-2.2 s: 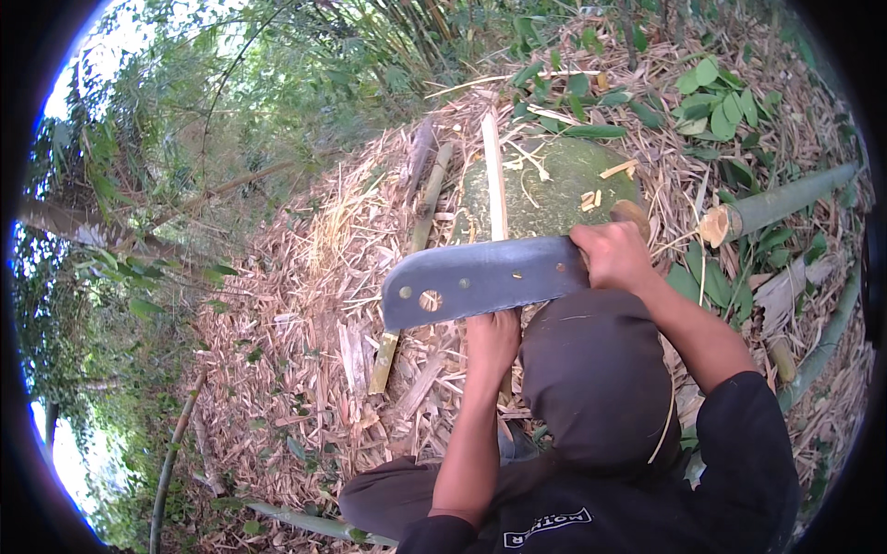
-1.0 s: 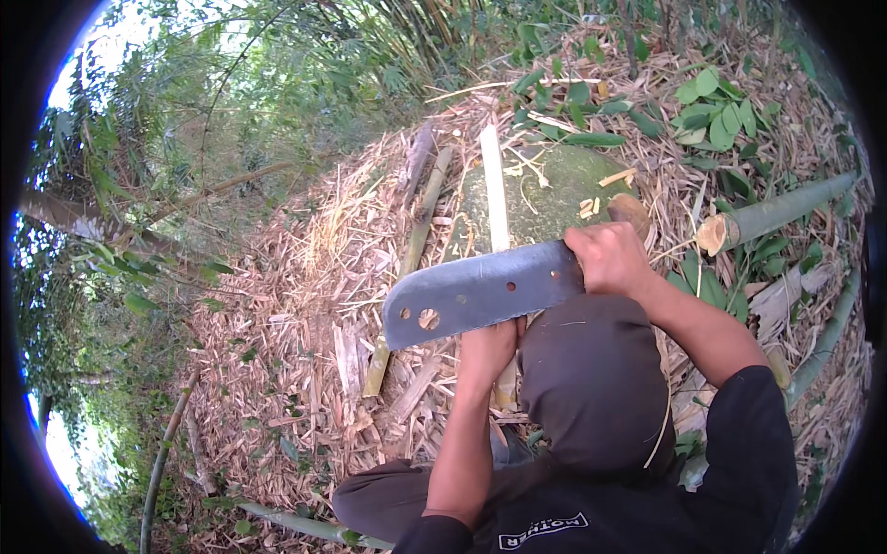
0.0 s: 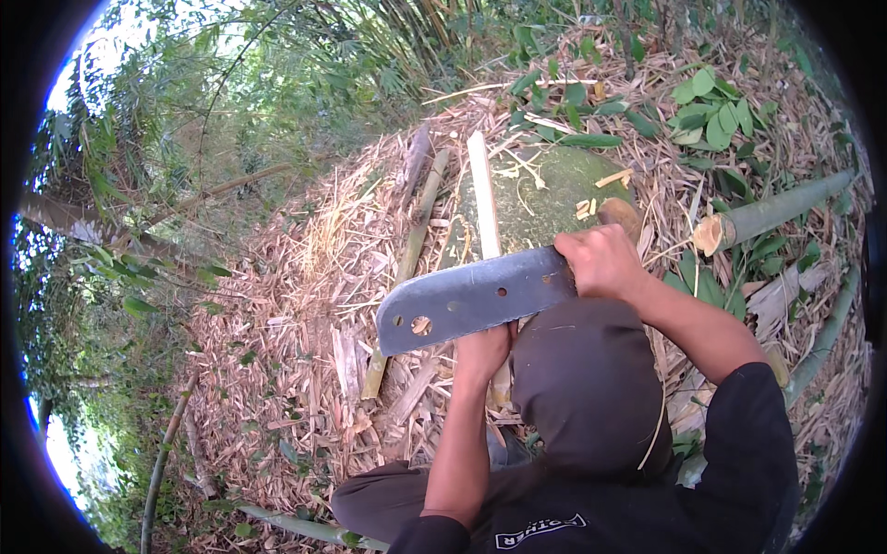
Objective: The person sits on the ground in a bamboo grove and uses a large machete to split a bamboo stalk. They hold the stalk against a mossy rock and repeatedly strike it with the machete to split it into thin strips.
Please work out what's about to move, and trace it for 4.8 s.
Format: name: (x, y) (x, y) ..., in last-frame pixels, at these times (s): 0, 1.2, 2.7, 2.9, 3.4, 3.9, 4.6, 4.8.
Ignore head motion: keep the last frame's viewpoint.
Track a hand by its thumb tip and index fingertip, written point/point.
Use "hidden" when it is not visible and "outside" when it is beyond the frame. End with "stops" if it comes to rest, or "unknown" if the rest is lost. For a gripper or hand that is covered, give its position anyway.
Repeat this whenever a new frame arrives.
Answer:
large machete with holes in the blade: (500, 289) (516, 278) (491, 52) (516, 179) (521, 199) (531, 197) (497, 187) (467, 203)
thin split bamboo strip: (491, 253) (513, 349) (391, 358) (414, 366) (392, 352) (397, 350) (406, 346) (449, 352)
left hand: (508, 298)/(507, 308) (510, 363)/(516, 372) (389, 353)/(405, 350) (405, 355)/(422, 353) (384, 360)/(413, 348) (393, 342)/(403, 346) (414, 346)/(420, 352) (463, 364)/(461, 371)
right hand: (569, 263)/(573, 255) (585, 265)/(589, 253) (503, 185)/(539, 215) (536, 227)/(559, 246) (544, 231)/(558, 237) (547, 218)/(562, 225) (533, 240)/(545, 246) (494, 283)/(521, 278)

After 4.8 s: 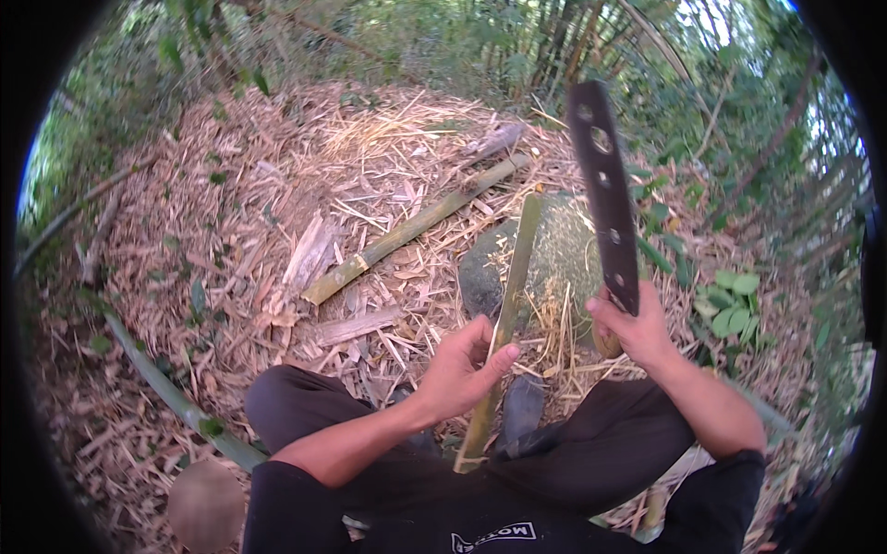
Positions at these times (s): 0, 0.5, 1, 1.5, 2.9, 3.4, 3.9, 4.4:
large machete with holes in the blade: (614, 233) (558, 239) (561, 230) (532, 237) (587, 247) (682, 218) (565, 321) (567, 327)
thin split bamboo strip: (504, 330) (522, 363) (517, 363) (519, 370) (502, 366) (493, 329) (568, 301) (568, 313)
left hand: (515, 349)/(499, 353) (532, 384)/(521, 381) (530, 379)/(527, 371) (530, 386)/(520, 384) (506, 361)/(518, 364) (496, 340)/(509, 312) (559, 325)/(548, 350) (551, 357)/(554, 338)
right hand: (585, 303)/(602, 315) (541, 334)/(561, 333) (551, 323)/(565, 323) (546, 332)/(557, 330) (563, 308)/(570, 312) (640, 269)/(644, 272) (618, 329)/(625, 325) (621, 329)/(629, 329)

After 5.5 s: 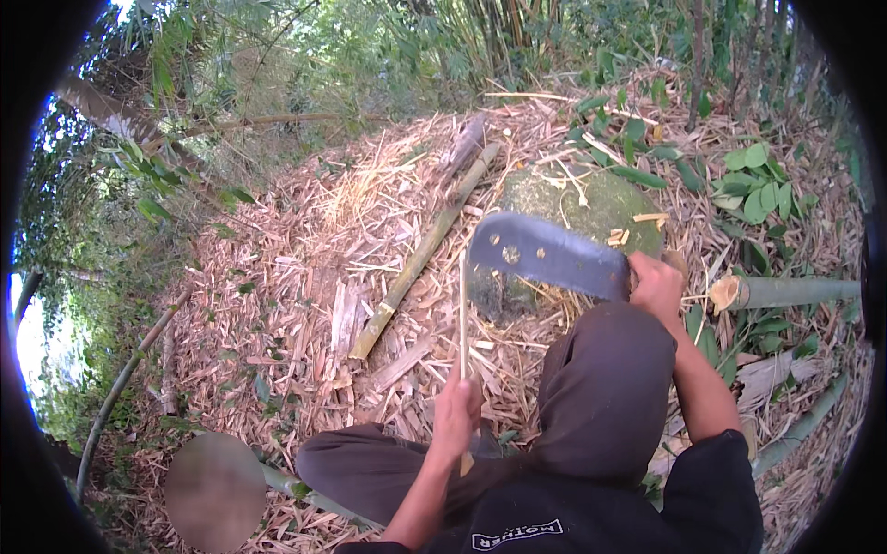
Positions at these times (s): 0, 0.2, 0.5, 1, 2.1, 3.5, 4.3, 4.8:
large machete with holes in the blade: (571, 263) (558, 282) (551, 294) (544, 316) (564, 300) (659, 212) (608, 204) (600, 232)
thin split bamboo strip: (463, 360) (494, 315) (534, 273) (534, 276) (551, 262) (410, 329) (425, 315) (439, 311)
left hand: (480, 383)/(478, 352) (488, 326)/(502, 315) (532, 299)/(534, 284) (535, 315)/(521, 269) (557, 315)/(541, 261) (419, 336)/(412, 321) (435, 325)/(433, 322) (447, 322)/(448, 320)
right hand: (625, 274)/(635, 273) (619, 275)/(624, 269) (613, 281)/(618, 277) (605, 278)/(608, 274) (605, 273)/(611, 260) (657, 238)/(667, 239) (618, 221)/(624, 236) (600, 232)/(604, 238)

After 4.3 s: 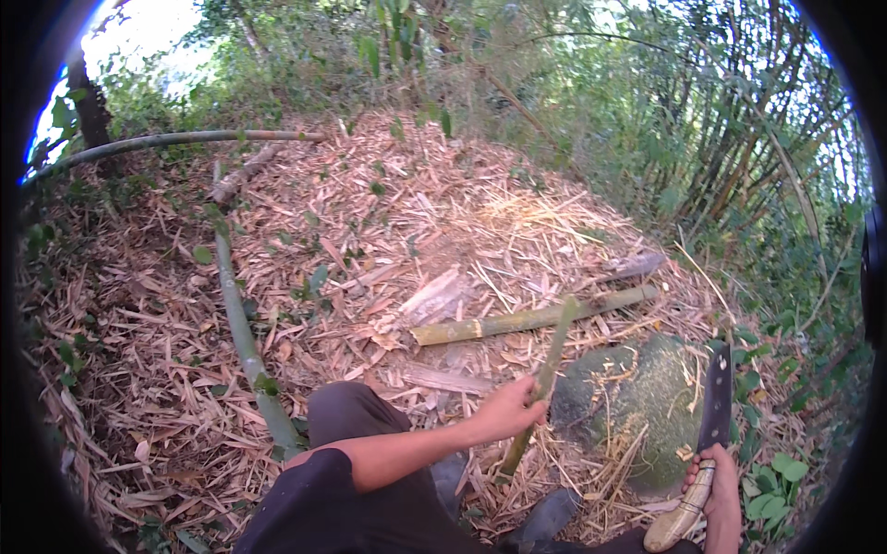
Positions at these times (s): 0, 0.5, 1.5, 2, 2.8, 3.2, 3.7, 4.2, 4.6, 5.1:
large machete with holes in the blade: (714, 432) (693, 445) (679, 448) (678, 454) (676, 457) (673, 456) (693, 454) (660, 438) (633, 455) (624, 457)
thin split bamboo strip: (541, 388) (551, 395) (523, 417) (525, 431) (509, 453) (507, 454) (524, 452) (540, 386) (574, 418) (574, 424)
left hand: (543, 403)/(539, 397) (551, 409)/(548, 406) (535, 425)/(525, 420) (526, 442)/(526, 425) (504, 462)/(501, 451) (501, 464)/(503, 449) (515, 460)/(519, 448) (568, 397)/(565, 406) (599, 459)/(611, 447) (599, 472)/(589, 468)
right hand: (708, 448)/(701, 461) (695, 446)/(689, 450) (677, 450)/(669, 461) (673, 443)/(666, 456) (667, 444)/(660, 455) (667, 447)/(661, 456) (696, 453)/(675, 457) (648, 530)/(624, 516) (618, 540)/(600, 532) (610, 544)/(593, 533)

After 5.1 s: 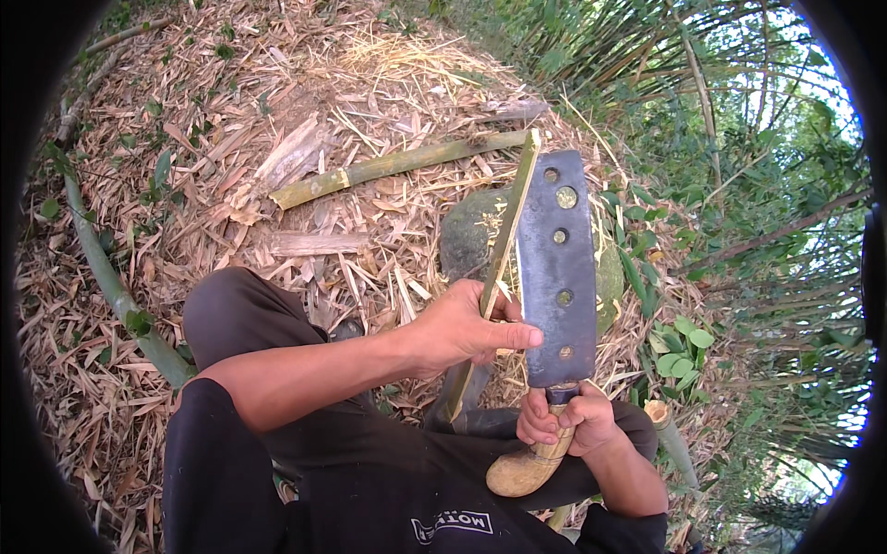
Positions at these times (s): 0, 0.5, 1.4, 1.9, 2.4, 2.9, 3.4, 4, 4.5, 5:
large machete with holes in the blade: (560, 316) (556, 316) (552, 321) (526, 311) (550, 321) (522, 341) (531, 329) (540, 321) (568, 297) (732, 336)
thin split bamboo strip: (493, 277) (473, 258) (439, 210) (334, 170) (494, 322) (478, 378) (453, 318) (396, 198) (403, 207) (463, 253)
left hand: (539, 337)/(522, 332) (534, 307)/(511, 312) (511, 249)/(487, 258) (364, 131)/(369, 150) (472, 309)/(518, 266) (460, 371)/(532, 332) (431, 315)/(480, 259) (448, 208)/(451, 215) (427, 174)/(444, 205) (472, 256)/(482, 239)
right hand: (568, 422)/(544, 411) (568, 423)/(543, 412) (569, 437)/(543, 425) (546, 412)/(546, 393) (574, 371)/(595, 351) (550, 382)/(567, 354) (562, 379)/(580, 351) (585, 371)/(603, 344) (619, 358)/(638, 337) (687, 358)/(697, 348)

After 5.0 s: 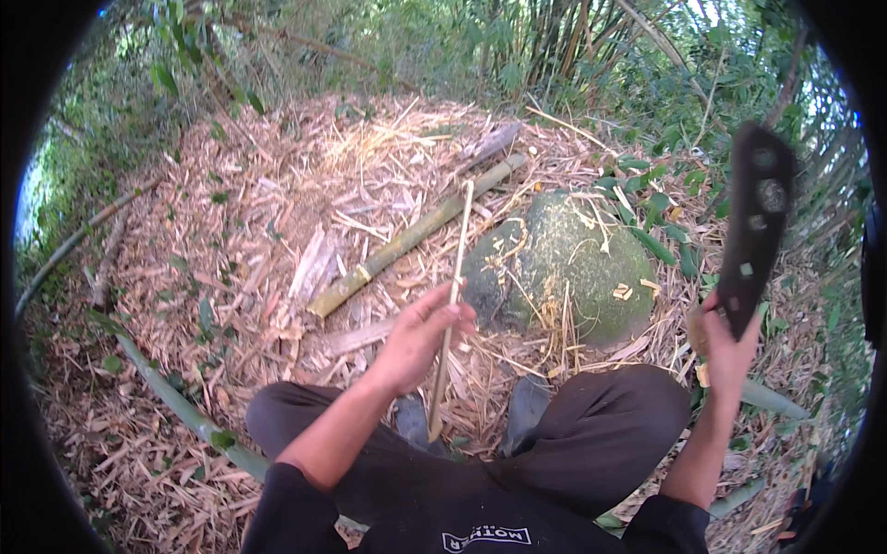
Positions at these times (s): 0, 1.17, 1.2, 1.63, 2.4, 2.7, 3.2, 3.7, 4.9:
large machete with holes in the blade: (747, 263) (552, 340) (551, 341) (555, 347) (593, 315) (631, 328) (572, 322) (574, 337) (586, 325)
thin split bamboo strip: (452, 307) (540, 299) (540, 300) (543, 310) (491, 429) (476, 372) (556, 278) (543, 321) (548, 312)
left hand: (457, 308)/(466, 288) (544, 340)/(523, 282) (542, 342)/(523, 283) (550, 380)/(542, 299) (503, 454)/(485, 415) (480, 390)/(474, 351) (543, 327)/(548, 263) (528, 376)/(532, 328) (547, 340)/(547, 318)
right hand: (709, 310)/(715, 294) (582, 334)/(613, 324) (582, 334)/(613, 324) (594, 334)/(619, 323) (631, 339)/(642, 334) (640, 344)/(652, 343) (615, 321)/(628, 313) (629, 321)/(638, 320) (612, 328)/(635, 324)

